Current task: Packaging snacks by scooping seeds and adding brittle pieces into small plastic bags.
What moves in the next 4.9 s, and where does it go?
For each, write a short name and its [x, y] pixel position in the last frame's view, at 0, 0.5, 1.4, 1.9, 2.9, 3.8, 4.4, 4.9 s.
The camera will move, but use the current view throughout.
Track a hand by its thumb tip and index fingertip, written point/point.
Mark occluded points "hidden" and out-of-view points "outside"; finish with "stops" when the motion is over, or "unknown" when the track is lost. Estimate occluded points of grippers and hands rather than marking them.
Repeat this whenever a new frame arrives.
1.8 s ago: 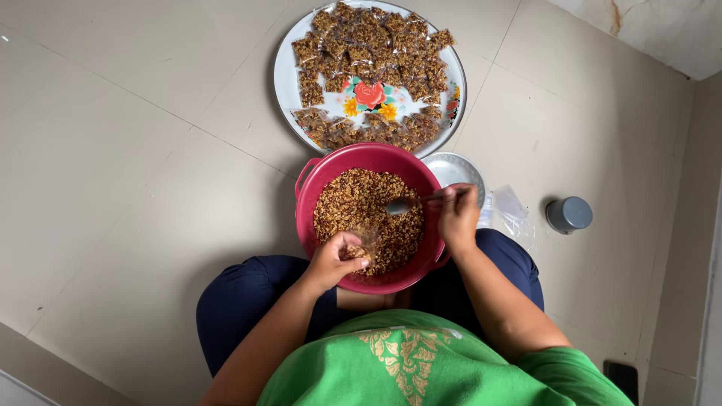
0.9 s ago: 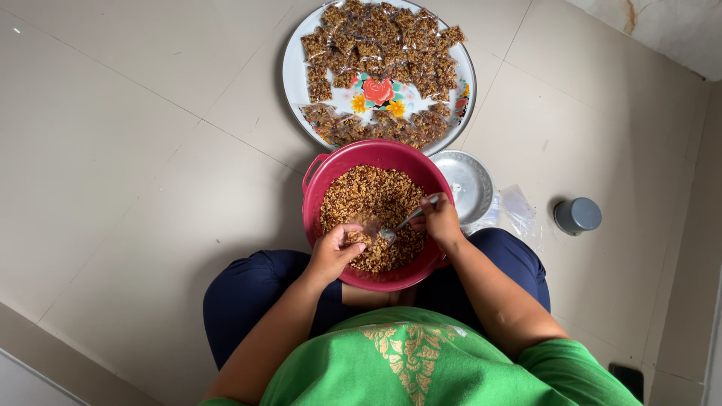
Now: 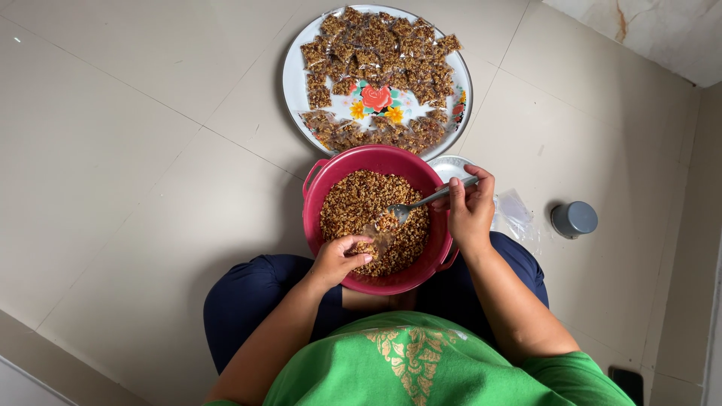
metal spoon: [424, 202] [399, 222] [398, 220] [398, 225] [400, 208] [396, 244] [411, 238] [411, 238]
small clear plastic bag: [369, 245] [361, 243] [354, 225] [356, 232] [365, 237] [369, 251] [373, 259] [375, 254]
left hand: [372, 256]/[373, 239] [371, 256]/[369, 238] [357, 237]/[354, 222] [360, 239]/[356, 221] [369, 247]/[365, 234] [369, 242]/[370, 235] [374, 248]/[373, 247] [369, 246]/[370, 247]
right hand: [456, 181]/[467, 169] [420, 207]/[430, 191] [420, 200]/[420, 198] [422, 203]/[421, 200] [433, 197]/[436, 188] [379, 263]/[385, 245] [378, 249]/[383, 254] [377, 250]/[377, 252]

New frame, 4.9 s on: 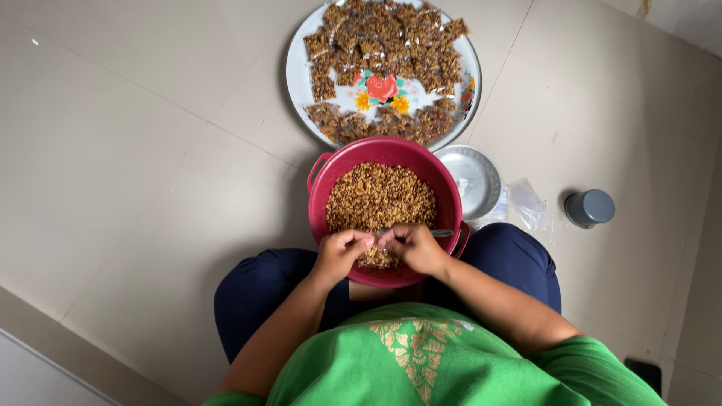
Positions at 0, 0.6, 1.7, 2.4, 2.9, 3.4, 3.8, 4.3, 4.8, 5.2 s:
small clear plastic bag: [377, 248] [379, 243] [409, 121] [367, 114] [364, 115] [374, 116] stops
small clear plastic bag: hidden hidden hidden hidden hidden hidden hidden [522, 197] [550, 210] [465, 195]
left hand: [370, 240]/[372, 241] [381, 245]/[381, 241] [379, 241]/[382, 237] [380, 235]/[383, 230] [378, 235]/[379, 232] [377, 231]/[380, 230] [377, 230]/[379, 229] [379, 235]/[379, 235] [375, 232]/[375, 232] [377, 230]/[381, 228]
right hand: [379, 244]/[380, 246] [385, 235]/[388, 238] [416, 112]/[417, 112] [370, 98]/[365, 93] [353, 86]/[365, 104] [431, 128]/[429, 127] [569, 238]/[584, 232] [517, 217]/[521, 197] [575, 201]/[576, 192] [493, 178]/[500, 169]

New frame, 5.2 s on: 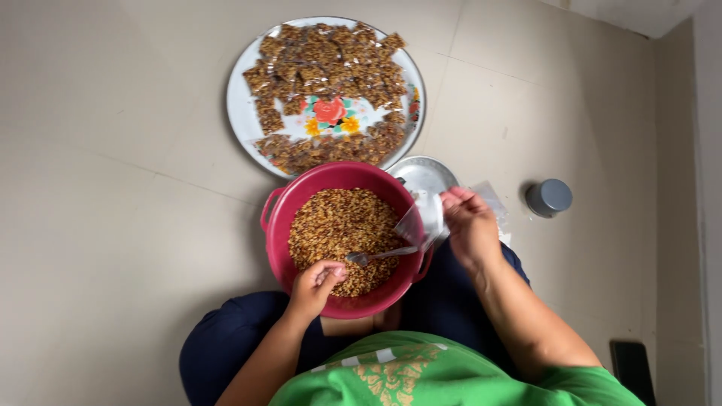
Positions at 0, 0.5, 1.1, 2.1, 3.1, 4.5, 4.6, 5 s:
metal spoon: [381, 255] [381, 255] [381, 255] [381, 255] [381, 255] [373, 259] [371, 258] [362, 245]
small clear plastic bag: [422, 221] [356, 261] [351, 260] [348, 281] [346, 290] [325, 265] [323, 261] [319, 259]
left hand: [341, 270]/[346, 267] [344, 278]/[345, 270] [341, 278]/[340, 271] [346, 276]/[348, 274] [344, 274]/[346, 275] [337, 277]/[328, 250] [335, 275]/[323, 248] [335, 273]/[318, 245]
right hand: [446, 201]/[452, 190] [365, 244]/[366, 234] [358, 251]/[359, 242] [351, 276]/[347, 271] [353, 276]/[348, 277] [389, 258]/[394, 255] [392, 253]/[396, 254] [360, 248]/[360, 242]

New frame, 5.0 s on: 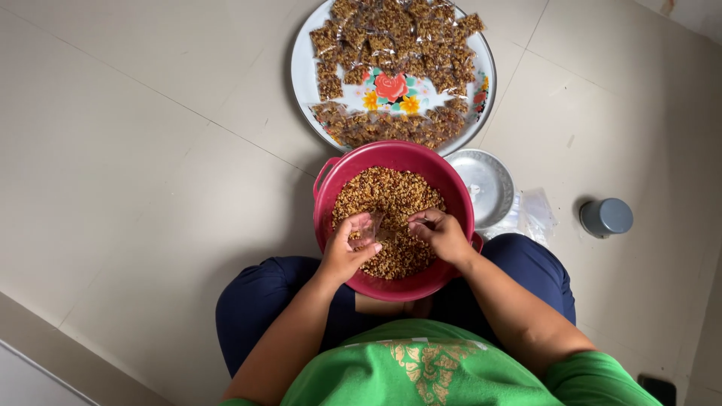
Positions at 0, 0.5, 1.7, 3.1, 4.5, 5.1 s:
metal spoon: [413, 224] [390, 193] [431, 207] [400, 224] [413, 212] [440, 189]
left hand: [381, 247]/[367, 216] [377, 243]/[362, 215] [382, 250]/[370, 219] [382, 254]/[374, 221] [368, 234]/[365, 217] [379, 247]/[374, 220]
right hand: [408, 227]/[408, 222] [414, 185]/[411, 186] [465, 183]/[464, 182] [414, 221]/[410, 217] [430, 194]/[428, 198] [482, 169]/[481, 166]

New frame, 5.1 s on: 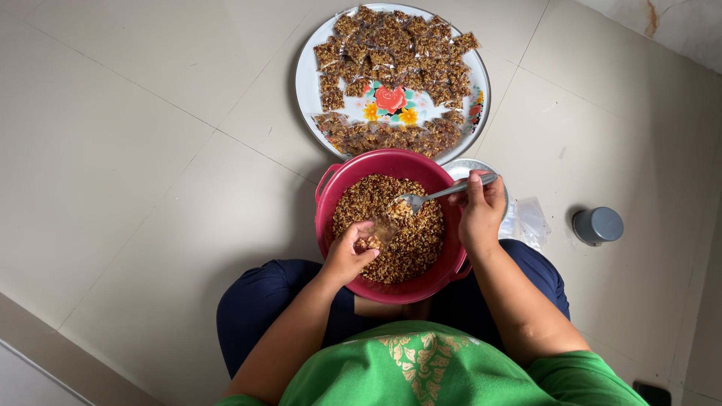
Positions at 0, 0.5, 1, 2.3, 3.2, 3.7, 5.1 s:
metal spoon: [435, 195] [428, 202] [400, 223] [399, 226] [418, 199] [398, 214] [422, 253]
small clear plastic bag: [373, 237] [375, 237] [371, 238] [359, 225] [372, 231] [371, 234] [385, 260]
left hand: [376, 251]/[372, 224] [378, 251]/[376, 227] [378, 253]/[375, 235] [362, 229]/[356, 212] [378, 245]/[373, 229] [378, 244]/[372, 229] [383, 255]/[382, 249]
right hand: [476, 175]/[475, 173] [458, 186]/[457, 182] [424, 215]/[420, 211] [420, 205]/[417, 208] [453, 183]/[450, 181] [425, 212]/[423, 208] [387, 251]/[389, 248]

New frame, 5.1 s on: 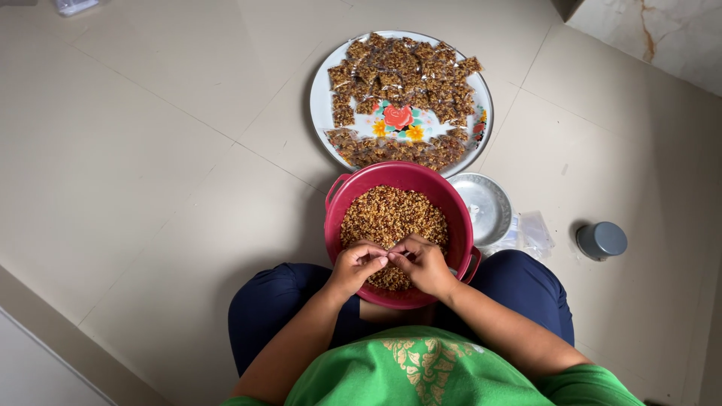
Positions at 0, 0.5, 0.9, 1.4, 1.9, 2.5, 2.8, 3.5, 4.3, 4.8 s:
small clear plastic bag: [388, 265] [392, 264] [423, 206] [454, 130] [447, 143] [445, 144] [445, 147] [453, 146] stops
left hand: [387, 260]/[386, 254] [385, 255]/[390, 253] [370, 244]/[373, 235] [374, 236]/[379, 235] [372, 241]/[379, 242] [374, 240]/[381, 240] [374, 244]/[381, 242] [370, 241]/[378, 242] [381, 242]/[385, 239] [382, 241]/[385, 239]
right hand: [390, 256]/[392, 254] [389, 262]/[394, 260] [430, 202]/[427, 205] [476, 127]/[470, 118] [467, 140]/[449, 132] [441, 123]/[448, 133] [445, 130]/[452, 141] [470, 118]/[476, 122] [535, 247]/[553, 234] [557, 244]/[576, 238]

